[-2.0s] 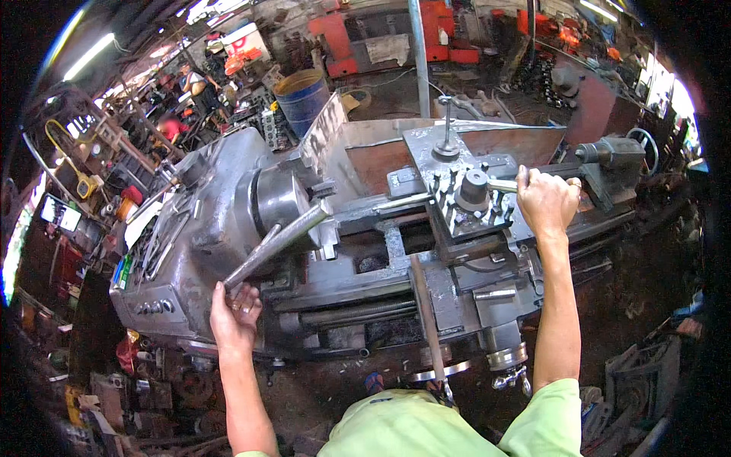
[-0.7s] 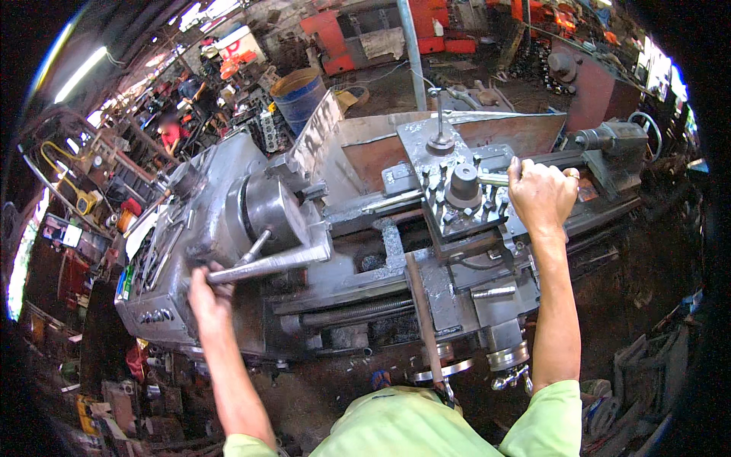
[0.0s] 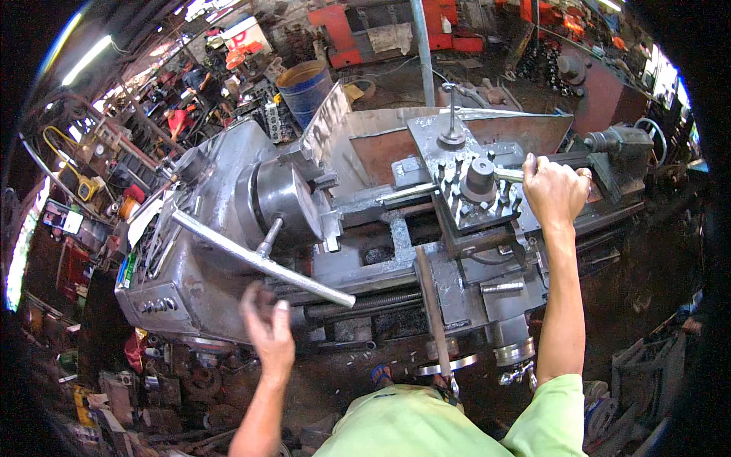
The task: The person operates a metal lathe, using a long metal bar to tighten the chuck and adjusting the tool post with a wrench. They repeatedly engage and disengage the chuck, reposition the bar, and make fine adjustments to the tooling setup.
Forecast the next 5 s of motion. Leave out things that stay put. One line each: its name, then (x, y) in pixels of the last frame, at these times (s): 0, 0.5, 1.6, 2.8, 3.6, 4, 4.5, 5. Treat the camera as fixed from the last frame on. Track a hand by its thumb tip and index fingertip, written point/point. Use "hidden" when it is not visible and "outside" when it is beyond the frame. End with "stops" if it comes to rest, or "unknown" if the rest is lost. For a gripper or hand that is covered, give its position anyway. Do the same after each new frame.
long steel T-handle chuck key: (258, 262) (269, 240) (251, 252) (240, 256) (248, 253) (264, 259) (270, 162) (265, 234)
left hand: (287, 297)/(268, 272) (241, 284)/(239, 272) (272, 288)/(263, 267) (339, 316)/(334, 317) (239, 172)/(234, 169) (263, 318)/(246, 305) (280, 177)/(271, 164) (238, 295)/(258, 297)
right hand: (532, 155)/(543, 174) (532, 155)/(543, 174) (358, 226)/(362, 222) (407, 237)/(414, 245) (495, 154)/(505, 159) stops

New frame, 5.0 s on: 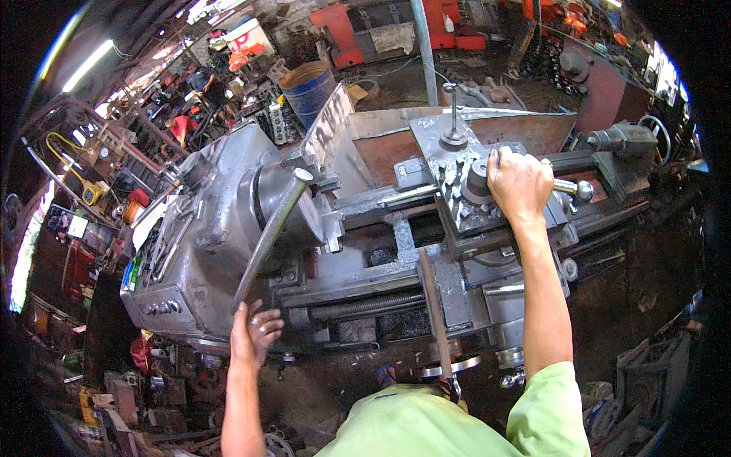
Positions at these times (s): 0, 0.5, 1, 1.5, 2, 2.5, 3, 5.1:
long steel T-handle chuck key: (267, 236) (258, 262) (280, 236) (270, 228) (279, 259) (265, 265) (244, 171) (232, 228)
round steel lathe chuck: (290, 207) (290, 207) (290, 207) (290, 207) (290, 207) (290, 207) (290, 205) (299, 195)
left hand: (241, 297)/(261, 299) (267, 205)/(259, 179) (263, 275)/(241, 245) (289, 299)/(286, 295) (236, 283)/(230, 267) (206, 268)/(210, 261) (189, 173)/(193, 173) (261, 156)/(266, 104)
right hand: (495, 153)/(505, 163) (495, 153)/(504, 165) (496, 156)/(506, 164) (241, 152)/(241, 148) (332, 199)/(325, 186) (311, 255)/(331, 260) (284, 145)/(314, 155) (428, 115)/(434, 103)

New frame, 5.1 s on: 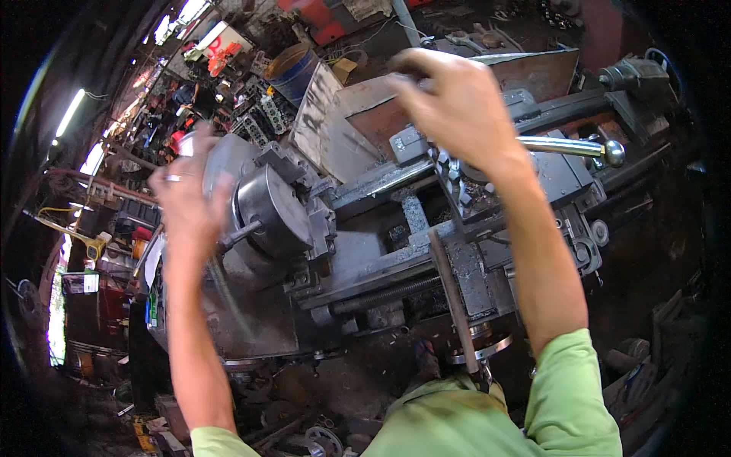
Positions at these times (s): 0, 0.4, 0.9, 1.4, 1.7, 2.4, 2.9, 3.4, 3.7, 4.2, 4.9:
long steel T-handle chuck key: (212, 260) (222, 256) (205, 233) (225, 262) (237, 242) (222, 240) (215, 239) (211, 260) (220, 243) (202, 229) (218, 207)
left hand: (224, 176)/(209, 123) (304, 303)/(247, 274) (229, 278)/(227, 266) (172, 257)/(153, 237) (335, 206)/(323, 177) (298, 218)/(288, 196) (199, 306)/(206, 308) (126, 210)/(142, 201) (156, 192)/(163, 194) (205, 139)/(205, 134) (188, 265)/(192, 261)
right hand: (392, 81)/(399, 64) (464, 117)/(480, 118) (462, 119)/(480, 119) (463, 117)/(480, 119) (465, 114)/(482, 115) (464, 114)/(483, 118) (464, 117)/(483, 120) (466, 118)/(484, 120) (467, 116)/(487, 118) (465, 119)/(483, 121) (217, 98)/(244, 87)

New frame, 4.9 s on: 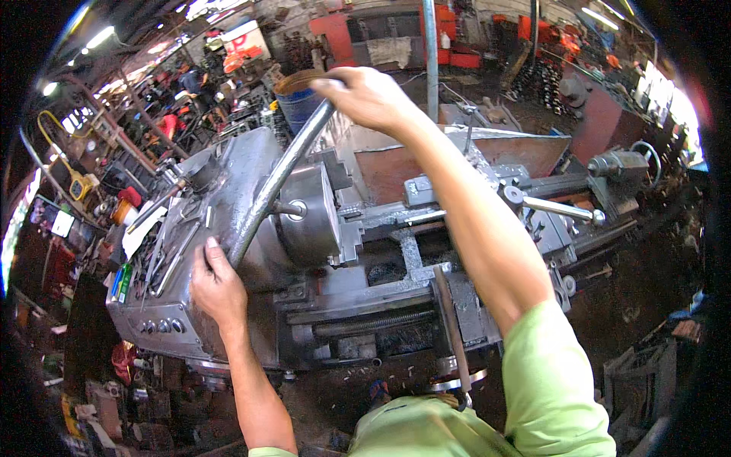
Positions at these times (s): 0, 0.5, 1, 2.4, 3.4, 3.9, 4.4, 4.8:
long steel T-handle chuck key: (270, 192) (268, 210) (278, 226) (264, 201) (272, 204) (295, 172) (295, 229) (306, 224)
left hand: (210, 243)/(207, 242) (247, 89)/(253, 97) (265, 94)/(237, 83) (268, 108)/(295, 75) (318, 96)/(315, 94) (272, 117)/(268, 107) (176, 182)/(185, 173) (415, 211)/(410, 196)
right hand: (319, 87)/(333, 90) (321, 294)/(332, 307) (285, 293)/(310, 314) (240, 300)/(261, 303) (316, 349)/(307, 320) (319, 116)/(340, 99) (362, 221)/(386, 235) (367, 292)/(378, 287)

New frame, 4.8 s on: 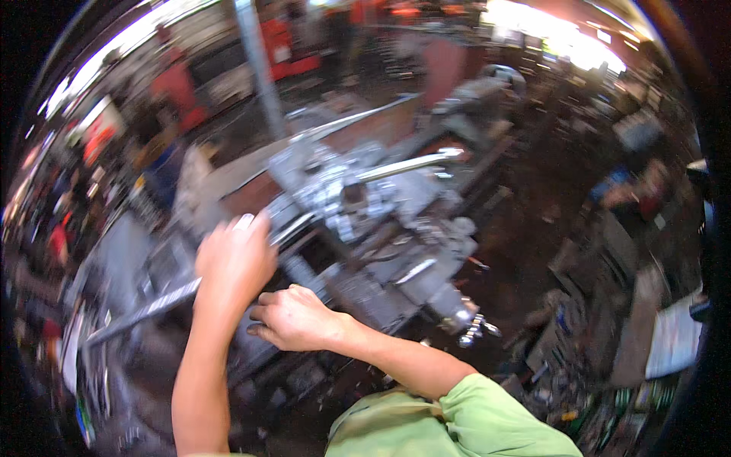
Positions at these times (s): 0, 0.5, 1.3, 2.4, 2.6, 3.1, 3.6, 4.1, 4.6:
long steel T-handle chuck key: (175, 297) (146, 312) hidden (122, 314) (147, 306) (135, 291) (147, 296) (133, 296) (117, 313)
left hand: (261, 238)/(251, 227) (268, 347)/(260, 328) unknown
right hand: (257, 332)/(266, 322) (362, 159)/(372, 168) (359, 163)/(365, 170) stops

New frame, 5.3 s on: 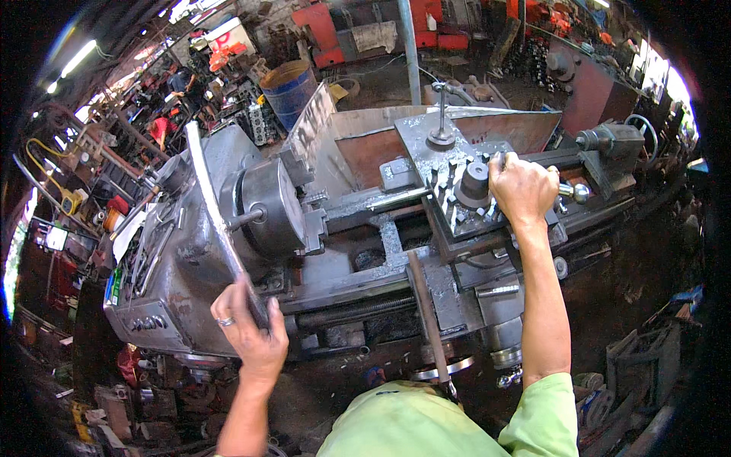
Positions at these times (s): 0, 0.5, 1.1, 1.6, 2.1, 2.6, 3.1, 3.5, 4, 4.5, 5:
long steel T-handle chuck key: (218, 223) (246, 220) (224, 208) (225, 205) (237, 216) (234, 214) (229, 204) (248, 187) (259, 215) stops
left hand: (270, 300)/(252, 275) (292, 202)/(285, 198) (230, 285)/(214, 271) (203, 269)/(202, 266) (161, 137)/(163, 132) (176, 132)/(182, 129) (267, 83)/(269, 73) (229, 264)/(212, 241) (152, 218)/(161, 207) (367, 178)/(363, 147) (184, 300)/(183, 307)
right hand: (499, 156)/(511, 169) (501, 155)/(513, 170) (499, 157)/(510, 169) (233, 108)/(256, 106) (290, 256)/(309, 260) (256, 285)/(260, 277) (209, 274)/(232, 249) (249, 164)/(274, 139) (310, 164)/(331, 175) (254, 307)/(253, 296) (451, 255)/(452, 245)

